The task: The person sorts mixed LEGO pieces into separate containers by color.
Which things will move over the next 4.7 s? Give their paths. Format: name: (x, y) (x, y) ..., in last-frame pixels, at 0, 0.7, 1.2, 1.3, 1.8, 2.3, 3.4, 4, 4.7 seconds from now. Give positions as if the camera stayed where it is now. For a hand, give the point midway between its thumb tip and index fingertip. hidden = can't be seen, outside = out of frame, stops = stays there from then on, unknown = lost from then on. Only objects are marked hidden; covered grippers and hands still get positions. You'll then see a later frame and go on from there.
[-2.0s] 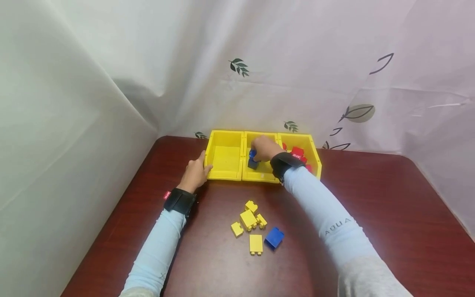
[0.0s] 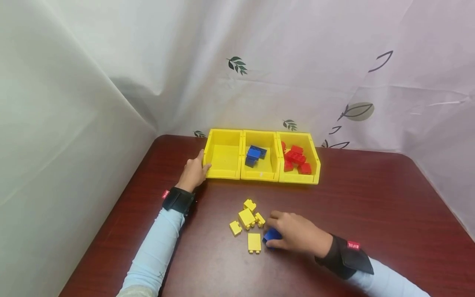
blue LEGO brick: (272, 236) (272, 237) (264, 189) (260, 175) (250, 157) (252, 152) stops
right hand: (268, 241) (268, 242) (259, 192) (254, 179) (250, 160) (252, 154) (250, 152) (243, 158) (244, 229)

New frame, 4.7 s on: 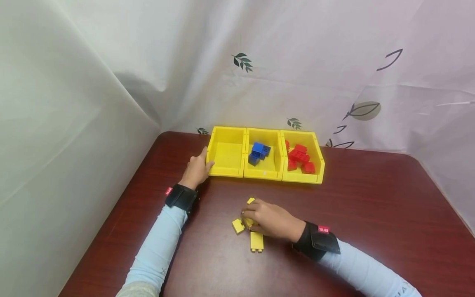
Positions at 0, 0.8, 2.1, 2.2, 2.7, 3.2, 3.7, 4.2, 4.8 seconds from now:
large yellow LEGO brick: (248, 221) (248, 221) (220, 156) (220, 157) (224, 162) (225, 161) (229, 162) stops
right hand: (247, 228) (247, 228) (220, 157) (222, 158) (227, 160) (224, 160) (232, 180) (249, 206) (249, 210)

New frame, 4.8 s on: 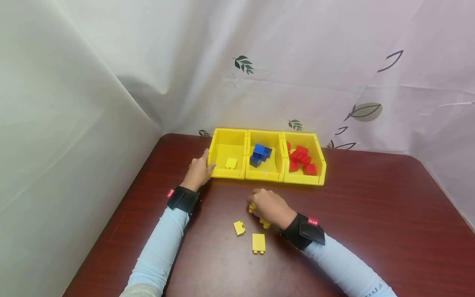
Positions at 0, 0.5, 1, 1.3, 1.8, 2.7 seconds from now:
small yellow LEGO brick: (252, 207) (246, 200) (232, 153) (230, 149) (227, 153) (228, 156)
right hand: (250, 212) (244, 202) (230, 153) (228, 149) (228, 155) (227, 155)

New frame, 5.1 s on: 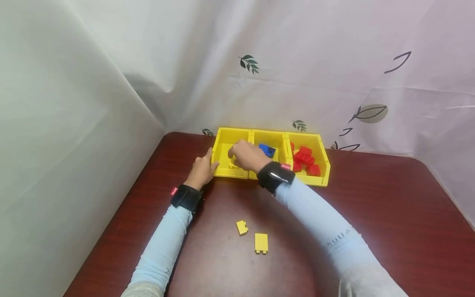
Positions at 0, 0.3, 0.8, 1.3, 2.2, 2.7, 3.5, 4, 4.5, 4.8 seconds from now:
small yellow LEGO brick: (234, 158) (233, 154) (233, 154) (233, 155) (242, 146) stops
small yellow LEGO brick: (242, 227) (242, 227) (242, 227) (242, 227) (242, 227) (242, 228) (241, 229) (237, 183) (234, 153) (232, 154)
right hand: (232, 161) (233, 156) (233, 159) (232, 158) (235, 206) (240, 234) (240, 235) (234, 187) (231, 155) (231, 158)

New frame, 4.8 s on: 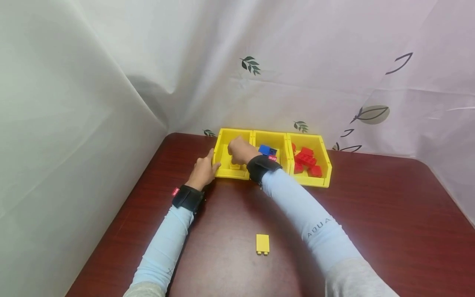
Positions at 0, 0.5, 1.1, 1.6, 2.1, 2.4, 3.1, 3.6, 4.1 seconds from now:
large yellow LEGO brick: (263, 243) (263, 243) (263, 243) (263, 243) (261, 246) (262, 249) (253, 227) (233, 170) (232, 160)
right hand: (233, 159) (232, 161) (231, 161) (244, 226) (257, 253) (258, 256) (248, 232) (229, 173) (230, 161)

